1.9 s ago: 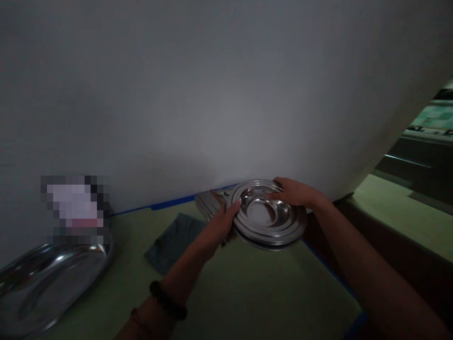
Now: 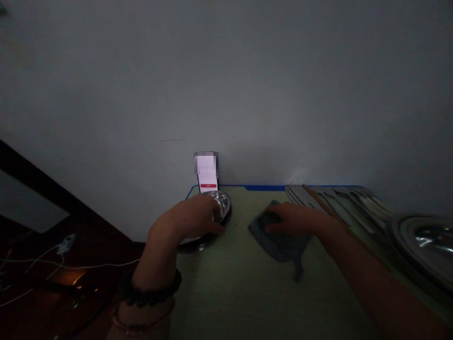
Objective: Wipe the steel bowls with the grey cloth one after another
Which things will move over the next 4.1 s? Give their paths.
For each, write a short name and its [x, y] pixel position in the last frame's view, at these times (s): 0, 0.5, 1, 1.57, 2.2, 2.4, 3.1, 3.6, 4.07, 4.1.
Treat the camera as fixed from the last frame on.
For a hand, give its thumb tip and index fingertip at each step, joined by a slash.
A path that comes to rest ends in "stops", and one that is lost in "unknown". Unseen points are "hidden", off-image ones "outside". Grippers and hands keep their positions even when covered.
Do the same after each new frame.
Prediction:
grey cloth: [280, 237] [280, 236] [274, 216] [265, 180] [280, 185] [286, 184] [271, 188] [259, 197] [267, 183] [266, 184]
round steel bowl: [202, 217] [204, 195] [243, 190] [264, 232] [275, 229] [274, 231] [300, 253] stops
left hand: [221, 231]/[217, 230] [210, 192]/[207, 195] [208, 177]/[218, 179] [235, 184]/[231, 197] [239, 189]/[237, 198] [242, 198]/[244, 207] [238, 165]/[248, 171] [257, 182]/[255, 183] [229, 171]/[225, 175] [230, 171]/[226, 175]

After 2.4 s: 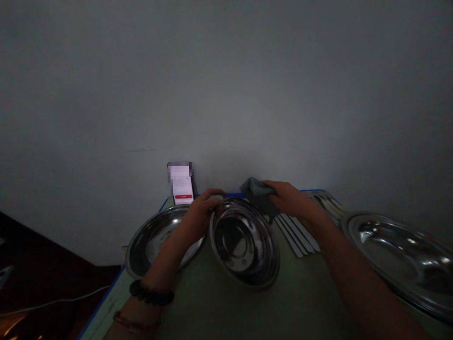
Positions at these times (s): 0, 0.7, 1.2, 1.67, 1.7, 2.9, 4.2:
grey cloth: [258, 194] [240, 200] [227, 211] [238, 195] [237, 196] [227, 213] [264, 166]
round steel bowl: [244, 243] [264, 263] stops
left hand: [216, 210]/[217, 219] [206, 181]/[219, 185] [226, 196]/[226, 197] [200, 185]/[198, 188] [201, 185]/[199, 188] [226, 200]/[229, 195] [237, 224]/[232, 216]
right hand: [265, 193]/[254, 191] [248, 184]/[246, 179] [228, 205]/[236, 202] [278, 164]/[275, 169] [276, 165]/[273, 170] [224, 210]/[224, 198] [261, 182]/[264, 175]

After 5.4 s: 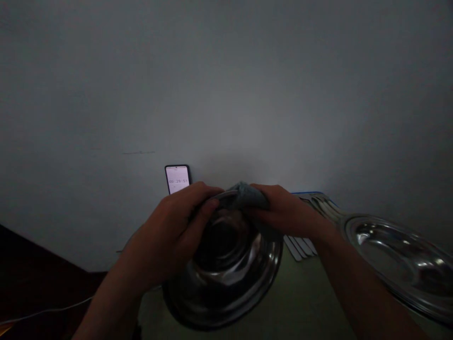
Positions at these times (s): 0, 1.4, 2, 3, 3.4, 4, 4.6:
grey cloth: [248, 197] [255, 177] [256, 190] [276, 172] [264, 182] [251, 201] [254, 180]
round steel bowl: [223, 258] [222, 210] [224, 171] [230, 175] [227, 191] [228, 237] [229, 217]
left hand: [222, 202]/[228, 202] [208, 197]/[208, 180] [211, 206]/[210, 183] [206, 193]/[212, 178] [195, 183]/[200, 166] [216, 193]/[221, 188] [219, 185]/[224, 179]
right hand: [247, 211]/[240, 206] [252, 186]/[245, 187] [247, 180]/[245, 180] [263, 167]/[260, 167] [251, 182]/[247, 175] [252, 193]/[240, 179] [249, 180]/[252, 178]

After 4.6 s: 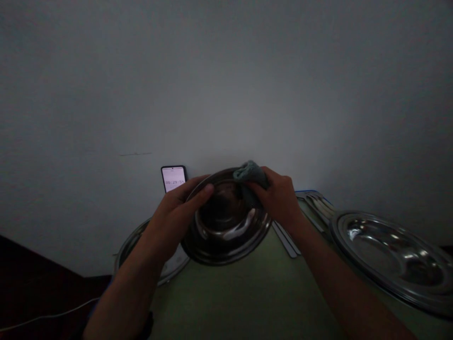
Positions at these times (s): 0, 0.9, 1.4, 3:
grey cloth: [250, 180] [240, 189] [251, 182] [246, 189]
round steel bowl: [225, 216] [220, 229] [209, 180] [208, 177]
left hand: [215, 185]/[220, 179] [216, 197]/[223, 185] [180, 167]/[174, 152] [179, 169]/[194, 156]
right hand: [245, 180]/[247, 178] [241, 195]/[232, 191] [249, 175]/[243, 187] [241, 181]/[236, 185]

